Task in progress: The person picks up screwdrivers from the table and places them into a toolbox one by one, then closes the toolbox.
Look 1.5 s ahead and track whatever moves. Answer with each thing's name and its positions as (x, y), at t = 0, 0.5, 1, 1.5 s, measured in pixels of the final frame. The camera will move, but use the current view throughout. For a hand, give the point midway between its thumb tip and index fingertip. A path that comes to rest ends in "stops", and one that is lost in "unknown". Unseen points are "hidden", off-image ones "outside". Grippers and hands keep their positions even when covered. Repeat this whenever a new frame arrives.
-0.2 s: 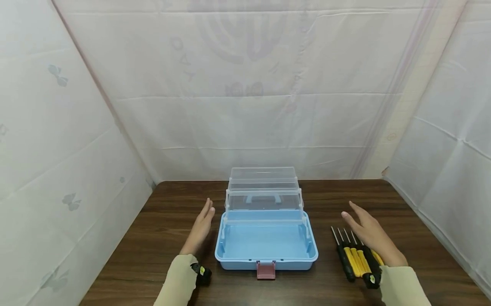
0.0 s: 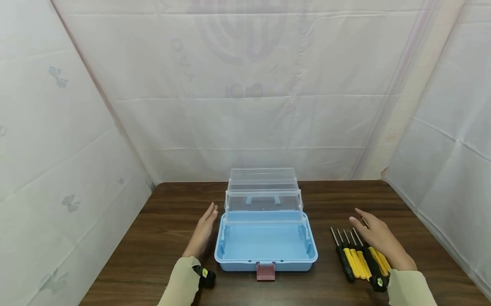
left hand: (208, 208) (213, 211) (216, 212) (218, 213)
right hand: (348, 215) (361, 221) (374, 230) (379, 236)

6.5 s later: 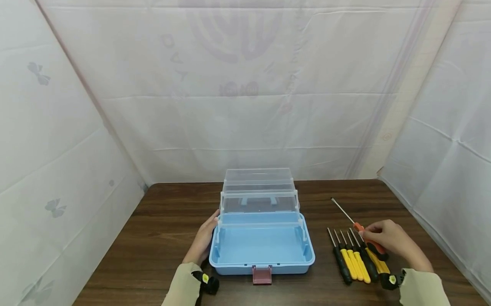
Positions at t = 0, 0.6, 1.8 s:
orange and black screwdriver: (361, 229) (341, 219) (318, 217)
right hand: (357, 235) (338, 227) (317, 223)

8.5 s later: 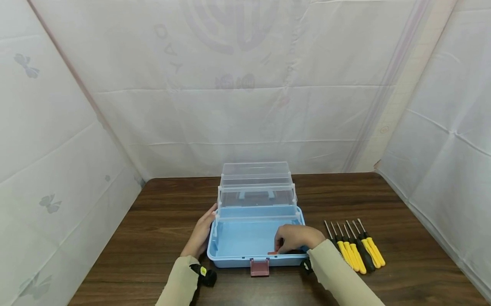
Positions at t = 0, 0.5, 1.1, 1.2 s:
right hand: (272, 256) (273, 253) (273, 236) (274, 233)

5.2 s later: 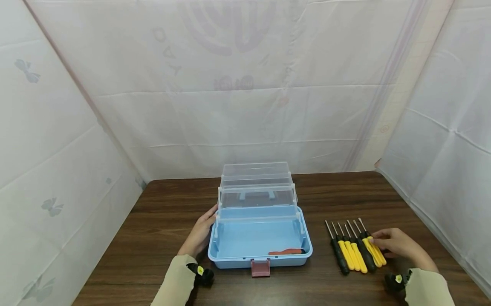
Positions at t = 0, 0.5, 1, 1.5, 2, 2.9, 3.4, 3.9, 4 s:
yellow flathead screwdriver with black collar: (371, 241) (371, 241) (372, 240) (373, 239) (372, 240) (369, 234) (357, 225) (349, 218) hidden
right hand: (366, 240) (367, 243) (369, 245) (369, 246) (368, 245) (364, 239) (354, 229) (345, 222) unknown

